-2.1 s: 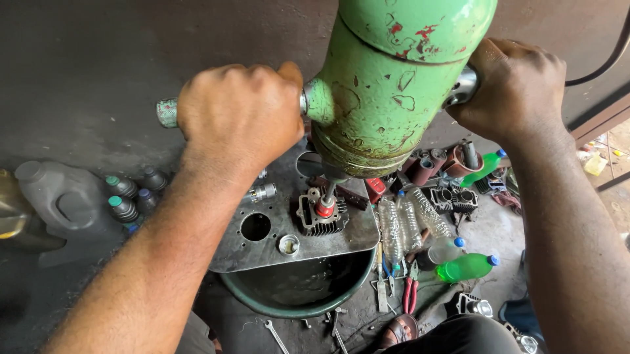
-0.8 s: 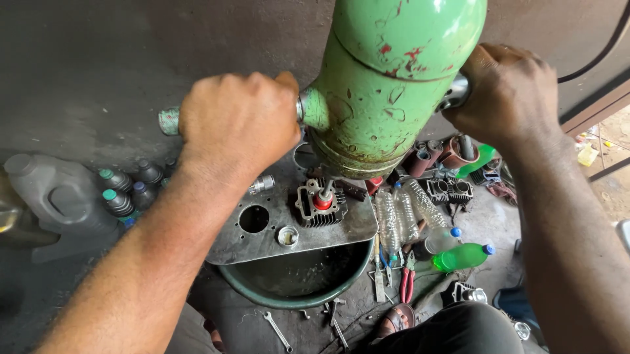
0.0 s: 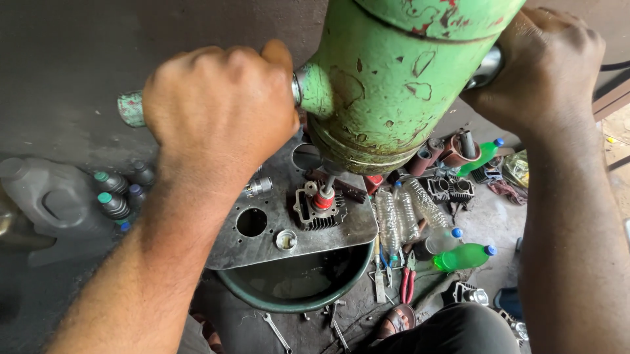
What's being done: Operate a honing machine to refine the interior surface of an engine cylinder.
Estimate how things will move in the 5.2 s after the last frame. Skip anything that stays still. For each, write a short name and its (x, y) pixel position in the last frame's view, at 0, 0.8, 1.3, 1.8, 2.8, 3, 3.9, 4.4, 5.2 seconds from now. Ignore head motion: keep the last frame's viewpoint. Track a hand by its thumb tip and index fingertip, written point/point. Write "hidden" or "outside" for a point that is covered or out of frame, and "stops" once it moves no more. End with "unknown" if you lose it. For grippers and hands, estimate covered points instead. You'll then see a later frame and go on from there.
green honing machine: (399, 54) (392, 92) (401, 67) (399, 57) (376, 99) (397, 70) (377, 105) (383, 78) (381, 101)
left hand: (246, 72)/(254, 92) (266, 104)/(270, 117) (279, 106)/(261, 92) (246, 73)/(249, 73) (260, 126)/(259, 127) (266, 104)/(252, 92) (273, 98)/(258, 120) (257, 115)/(251, 107) (256, 104)/(257, 116)
right hand: (476, 61)/(495, 56) (447, 93)/(456, 69) (461, 79)/(481, 57) (480, 70)/(500, 57) (432, 103)/(443, 78) (471, 85)/(483, 68) (457, 96)/(457, 82) (457, 84)/(468, 64) (454, 110)/(463, 98)

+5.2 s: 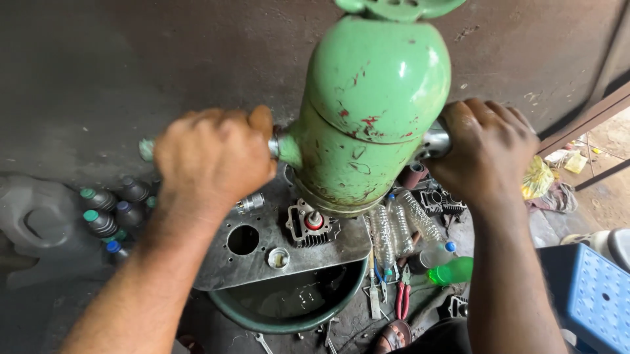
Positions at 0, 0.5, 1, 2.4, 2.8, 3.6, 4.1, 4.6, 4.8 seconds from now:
green honing machine: (366, 123) (375, 107) (378, 108) (370, 122) (379, 133) (395, 89) (381, 84) (370, 84) (366, 84)
clear plastic bottle of dark liquid with teal cap: hidden hidden hidden hidden hidden hidden (403, 191) (412, 196) (419, 198)
left hand: (241, 128)/(243, 140) (257, 152)/(241, 147) (229, 113)/(229, 118) (244, 120)/(249, 129) (286, 143)/(268, 166) (242, 89)/(246, 104) (256, 94)/(254, 76) (235, 93)/(237, 78) (228, 88)/(228, 79)
right hand: (439, 130)/(448, 118) (441, 121)/(449, 94) (439, 111)/(464, 102) (430, 124)/(460, 115) (426, 117)/(433, 103) (376, 168)/(374, 153) (381, 197)/(365, 183) (394, 199)/(373, 184) (400, 200)/(381, 184)

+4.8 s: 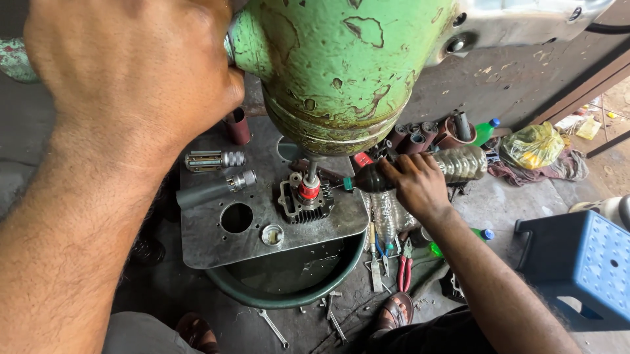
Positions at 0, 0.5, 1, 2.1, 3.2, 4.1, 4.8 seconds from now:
green honing machine: (354, 29) (358, 32) (368, 24) (360, 27) (357, 31) (357, 53) (354, 70)
left hand: (189, 41)/(185, 27) (176, 30)/(191, 53) (186, 56)/(199, 83) (204, 54)/(201, 62) (196, 58)/(201, 80) (203, 85)/(212, 102) (212, 93)/(215, 111)
right hand: (400, 174)/(380, 158) (378, 140)/(391, 116) (358, 141)/(362, 128) (416, 124)/outside (455, 33)/(457, 7) (443, 56)/(449, 39) (440, 69)/(439, 52)

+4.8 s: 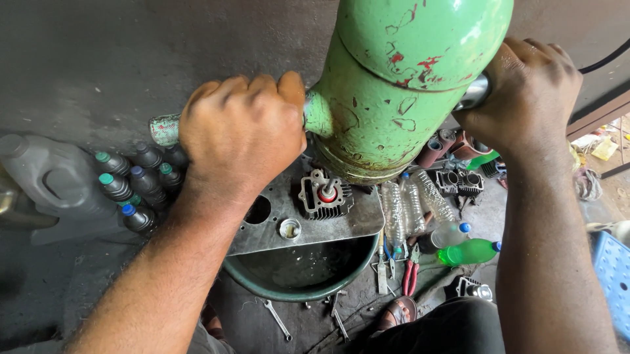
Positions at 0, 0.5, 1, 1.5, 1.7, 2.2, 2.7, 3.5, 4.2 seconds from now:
green honing machine: (402, 87) (400, 99) (418, 88) (427, 61) (428, 50) (414, 60) (408, 81) (384, 107) (393, 113)
left hand: (268, 99)/(270, 117) (266, 110)/(272, 128) (268, 97)/(268, 115) (254, 72)/(261, 82) (251, 46)/(262, 56) (248, 64)/(245, 51) (248, 88)/(252, 97) (266, 108)/(256, 118) (270, 130)/(273, 144)
right hand: (480, 90)/(482, 74) (461, 101)/(475, 91) (467, 90)/(492, 65) (499, 73)/(522, 58) (533, 81)/(543, 65) (532, 101)/(544, 87) (501, 83)/(507, 70) (474, 114)/(478, 92) (456, 109)/(463, 87)

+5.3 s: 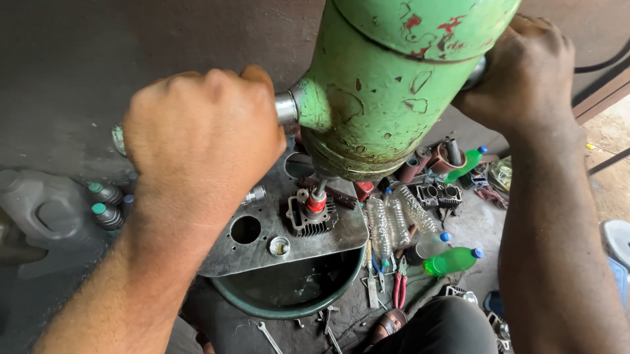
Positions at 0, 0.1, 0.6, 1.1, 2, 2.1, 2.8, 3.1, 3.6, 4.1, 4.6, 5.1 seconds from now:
green honing machine: (396, 67) (393, 65) (371, 82) (365, 97) (370, 112) (371, 105) (387, 75) (382, 85) (372, 105) (375, 117) (359, 103) (371, 70)
left hand: (240, 99)/(238, 112) (223, 88)/(227, 110) (232, 94)/(231, 88) (235, 106)/(238, 106) (254, 135)/(251, 147) (249, 126)/(244, 134) (237, 105)/(223, 95) (223, 90)/(222, 90) (223, 103)/(229, 111) (248, 134)/(248, 154) (243, 126)/(225, 122) (245, 124)/(223, 98)
right hand: (451, 68)/(470, 59) (465, 70)/(484, 61) (470, 106)/(474, 92) (454, 116)/(461, 99) (431, 102)/(436, 86) (436, 104)/(443, 85) (458, 88)/(479, 77) (468, 118)/(474, 98) (424, 119)/(456, 97) (426, 97)/(433, 93) (441, 110)/(446, 93) (459, 77)/(471, 55)

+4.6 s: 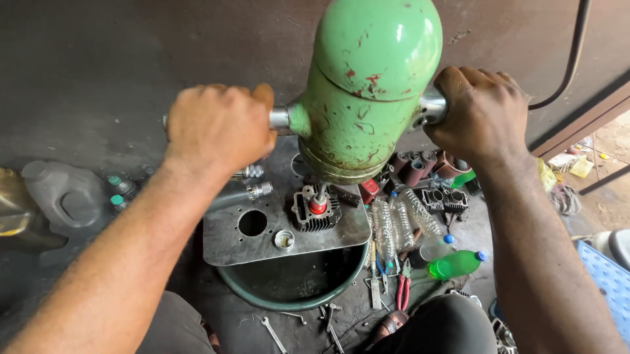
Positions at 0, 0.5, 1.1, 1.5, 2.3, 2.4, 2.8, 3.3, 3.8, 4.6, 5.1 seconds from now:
green honing machine: (364, 96) (375, 65) (372, 89) (371, 97) (373, 91) (376, 85) (396, 65) (379, 85) (373, 105) (388, 97) (386, 61)
left hand: (261, 114)/(246, 110) (263, 111)/(246, 87) (248, 96)/(249, 98) (251, 95)/(253, 111) (259, 102)/(250, 103) (254, 99)/(249, 95) (262, 89)/(258, 98) (252, 100)/(253, 106) (256, 114)/(255, 123) (278, 102)/(265, 128) (262, 70)/(263, 69)
right hand: (439, 105)/(443, 89) (453, 74)/(463, 53) (442, 97)/(452, 88) (437, 109)/(443, 93) (448, 101)/(448, 84) (447, 97)/(452, 74) (434, 62)/(459, 47) (447, 80)/(453, 72) (432, 98)/(446, 96) (426, 93)/(442, 88) (438, 129)/(506, 135)

